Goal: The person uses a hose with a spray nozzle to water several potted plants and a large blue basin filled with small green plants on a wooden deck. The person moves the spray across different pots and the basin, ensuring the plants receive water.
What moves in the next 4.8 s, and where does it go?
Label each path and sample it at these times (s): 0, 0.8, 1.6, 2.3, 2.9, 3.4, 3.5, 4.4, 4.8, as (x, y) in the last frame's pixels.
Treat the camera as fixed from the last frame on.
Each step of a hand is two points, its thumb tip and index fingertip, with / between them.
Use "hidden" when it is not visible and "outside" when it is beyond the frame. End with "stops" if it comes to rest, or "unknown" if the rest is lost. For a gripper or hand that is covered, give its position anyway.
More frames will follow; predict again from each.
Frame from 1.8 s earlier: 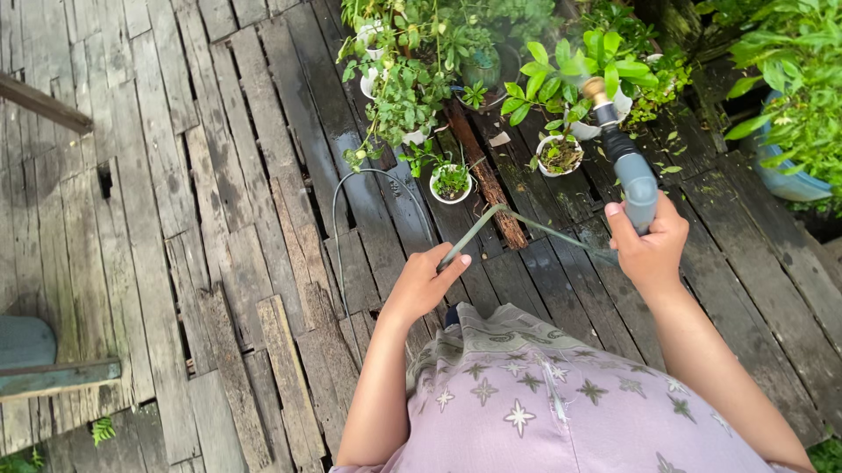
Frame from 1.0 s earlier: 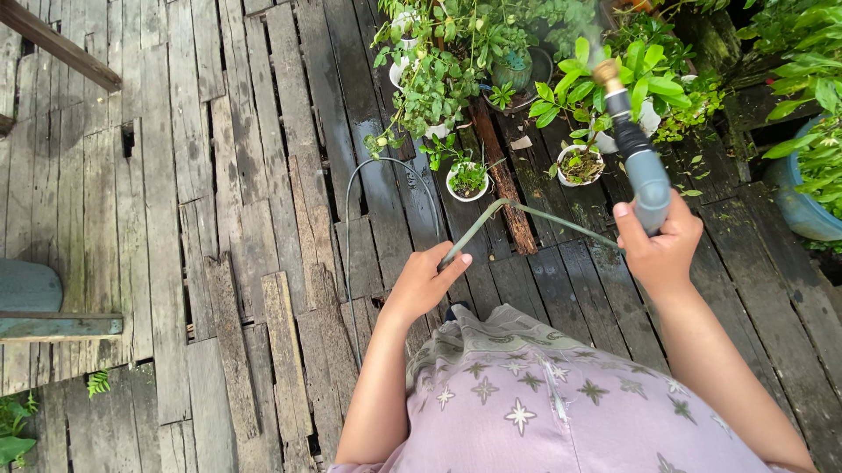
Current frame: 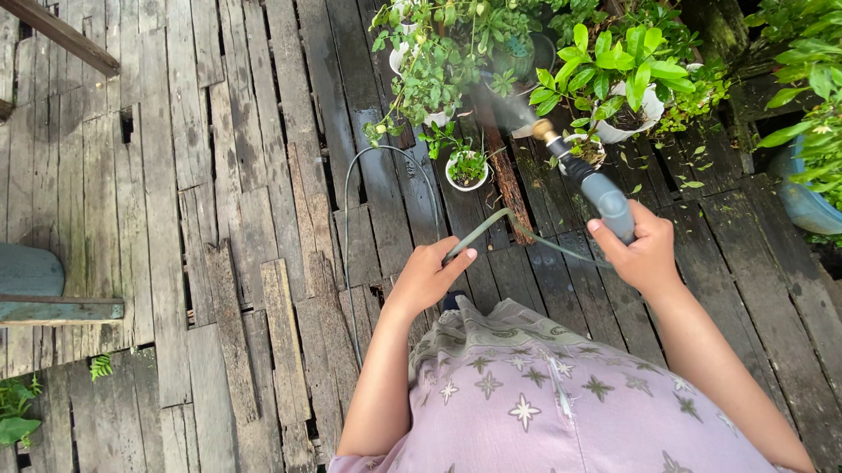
grey spray nozzle with brass tip: (591, 183) (607, 187) (641, 176) (638, 191) (609, 217) (714, 208) (676, 210) (644, 248) (719, 276)
thin green garden hose: (470, 238) (472, 243) (471, 248) (469, 251) (472, 252) (471, 258) (472, 259) (478, 266) (479, 272)
left hand: (472, 253)/(460, 261) (476, 257)/(458, 266) (473, 264)/(454, 273) (470, 269)/(452, 277) (472, 272)/(455, 278) (471, 276)/(453, 282) (471, 277)/(454, 282) (475, 286)/(456, 288) (472, 291)/(452, 292)
right hand: (593, 225)/(603, 225) (602, 228)/(612, 233) (624, 219)/(631, 222) (620, 235)/(629, 242) (600, 258)/(613, 260) (666, 245)/(674, 254) (643, 254)/(652, 258) (618, 293)/(629, 296) (668, 307)/(673, 314)

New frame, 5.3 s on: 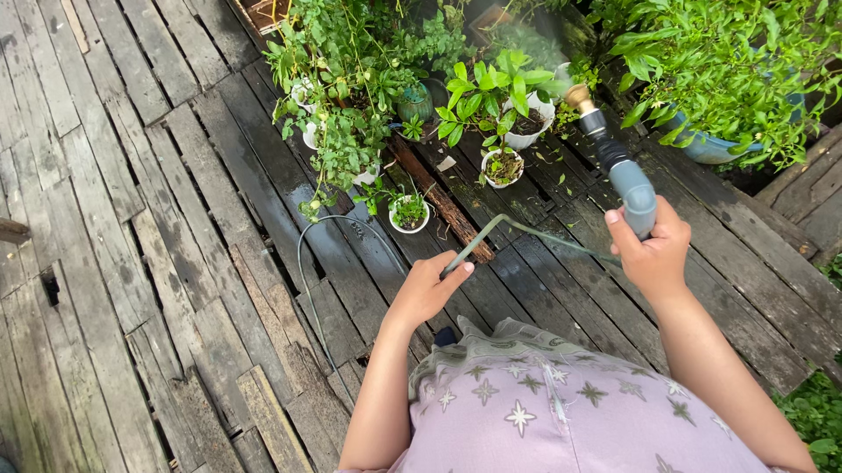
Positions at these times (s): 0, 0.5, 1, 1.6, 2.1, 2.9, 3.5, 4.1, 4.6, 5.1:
grey spray nozzle with brass tip: (621, 168) (623, 197) (627, 228) (621, 273) (571, 313) (603, 357) (691, 352) (765, 346) (822, 327) outside
thin green garden hose: (468, 248) (468, 262) (443, 292) (431, 312) (400, 327) (411, 342) (463, 349) (526, 366) (598, 349) (669, 322)
left hand: (470, 266)/(459, 277) (470, 278)/(457, 286) (445, 307)/(431, 314) (429, 329)/(417, 333) (397, 344)/(381, 346) (404, 364)/(394, 360) (454, 372)/(440, 368) (523, 388)/(500, 384) (600, 374)/(580, 367) (679, 346)/(650, 340)
right hand: (611, 213)/(620, 216) (611, 243)/(623, 243) (608, 267)/(617, 270) (600, 308)/(606, 314) (549, 346)/(559, 349) (568, 399)/(579, 409) (651, 382)/(659, 392) (723, 377)/(733, 380) (785, 361)/(795, 366) (828, 307)/(833, 320)

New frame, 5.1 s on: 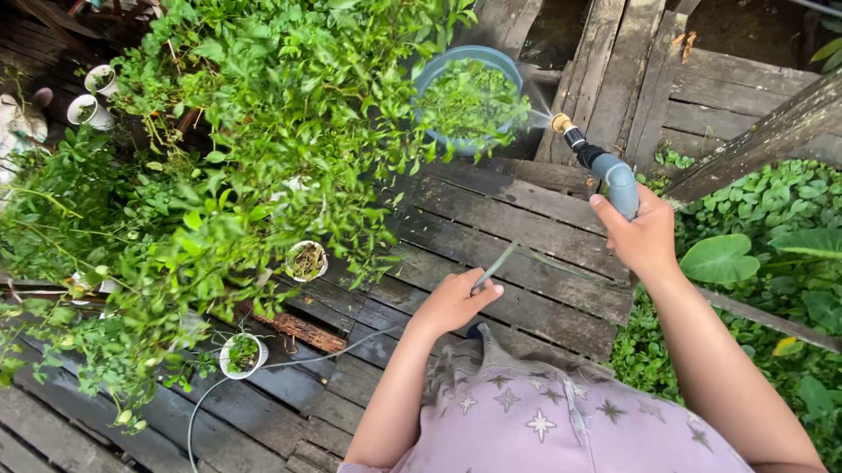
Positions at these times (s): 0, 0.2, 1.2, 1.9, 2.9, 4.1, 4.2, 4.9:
grey spray nozzle with brass tip: (601, 163) (618, 145) (630, 94) (492, 110) (461, 92) (447, 128) (445, 130) (442, 135)
thin green garden hose: (491, 269) (506, 256) (527, 250) (440, 280) (413, 280) (419, 280) stops
left hand: (501, 289)/(486, 291) (514, 278)/(500, 278) (544, 271)/(527, 280) (462, 300)/(454, 310) (432, 299)/(429, 307) (437, 296)/(435, 301) stops
right hand: (594, 200)/(606, 207) (608, 181)/(617, 189) (625, 136)/(632, 138) (508, 161)/(520, 155) (476, 146)/(490, 140) (476, 173)/(490, 160) stops

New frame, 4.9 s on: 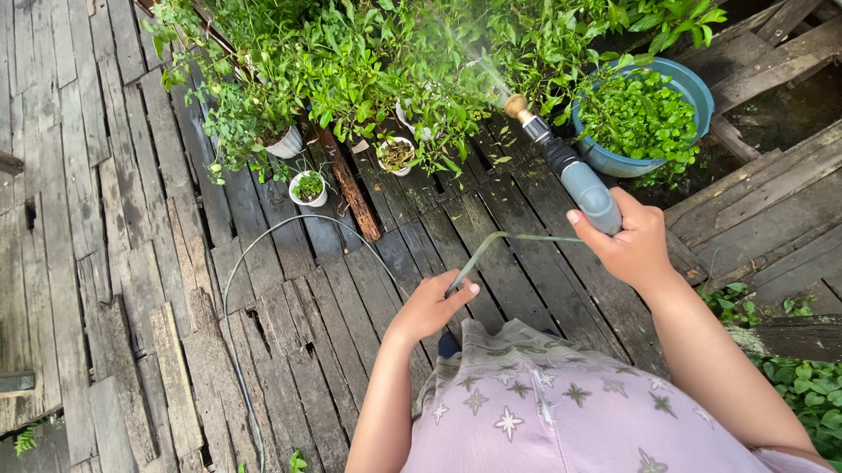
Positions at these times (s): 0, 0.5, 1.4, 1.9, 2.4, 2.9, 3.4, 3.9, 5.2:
grey spray nozzle with brass tip: (570, 168) (618, 137) (540, 147) (567, 128) (577, 136) (596, 140) (619, 151) (541, 205) (529, 187)
right hand: (573, 215)/(593, 215) (602, 187)/(616, 187) (542, 200)/(567, 194) (558, 183)/(581, 183) (569, 188)/(587, 184) (584, 191)/(597, 189) (602, 195)/(615, 200) (547, 252)/(567, 248) (532, 242)/(553, 237)

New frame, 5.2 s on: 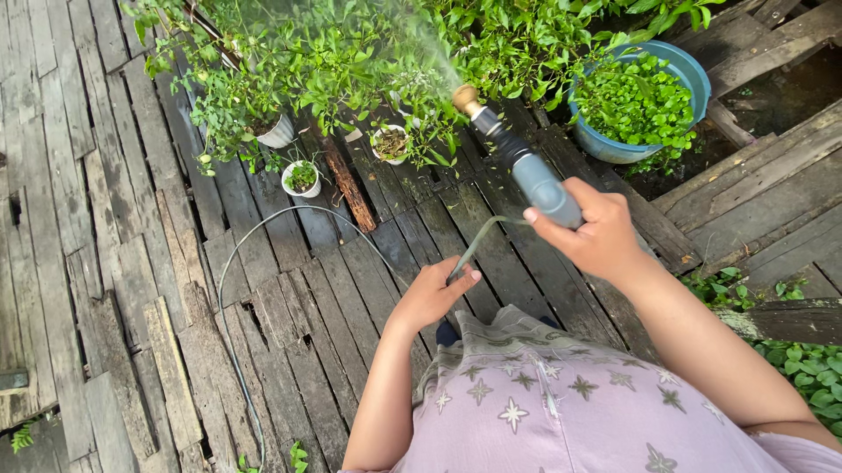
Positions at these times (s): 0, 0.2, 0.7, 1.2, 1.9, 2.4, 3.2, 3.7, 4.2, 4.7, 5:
grey spray nozzle with brass tip: (524, 160) (567, 144) (624, 154) (638, 161) (794, 131) (810, 155) (818, 225) (791, 190) (832, 135) outside outside
thin green garden hose: (467, 255) (469, 257) (477, 263) (481, 265) (483, 264) (499, 273) (582, 302) (617, 262) (688, 195) (771, 145) (782, 124)
left hand: (477, 274)/(468, 280) (478, 276)/(468, 282) (485, 277)/(472, 285) (488, 281)/(471, 290) (489, 287)/(473, 293) (504, 296)/(484, 302) (590, 327)/(570, 322) (629, 275)/(610, 274) (702, 203)/(679, 208) (788, 150)/(777, 159) (799, 129)/(789, 139)
right hand: (531, 217)/(553, 210) (564, 197)/(583, 193) (607, 197)/(627, 209) (620, 205)/(636, 215) (730, 184)/(744, 197) (754, 195)/(762, 215) (778, 244)/(782, 249) (767, 211)/(768, 226) (815, 158)/(819, 172) outside outside

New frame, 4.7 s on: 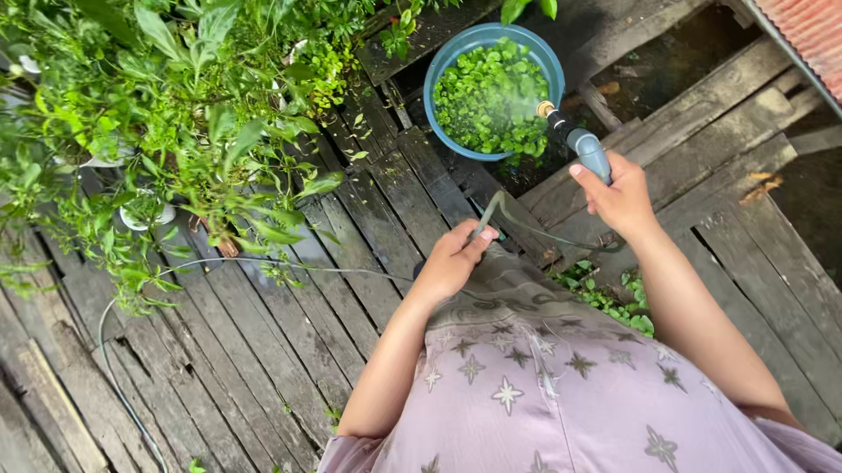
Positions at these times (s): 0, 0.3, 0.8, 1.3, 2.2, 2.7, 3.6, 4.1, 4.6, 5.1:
grey spray nozzle with brass tip: (579, 141) (589, 114) (599, 101) (593, 80) (540, 84) (529, 93) (520, 113) (563, 95) (556, 101) (582, 81)
thin green garden hose: (482, 223) (488, 202) (474, 194) (456, 194) (407, 218) (400, 225) (401, 225) stops
left hand: (489, 233)/(494, 235) (496, 212)/(502, 215) (480, 206)/(487, 209) (467, 206)/(474, 205) (419, 234)/(426, 229) stops
right hand: (575, 169)/(583, 178) (586, 138)/(599, 151) (595, 123)/(603, 136) (586, 111)/(595, 124) (536, 120)/(554, 129) (528, 130)/(541, 134) (524, 149)/(535, 147) (556, 129)/(563, 134) (550, 136)/(562, 142) (566, 119)/(579, 125)

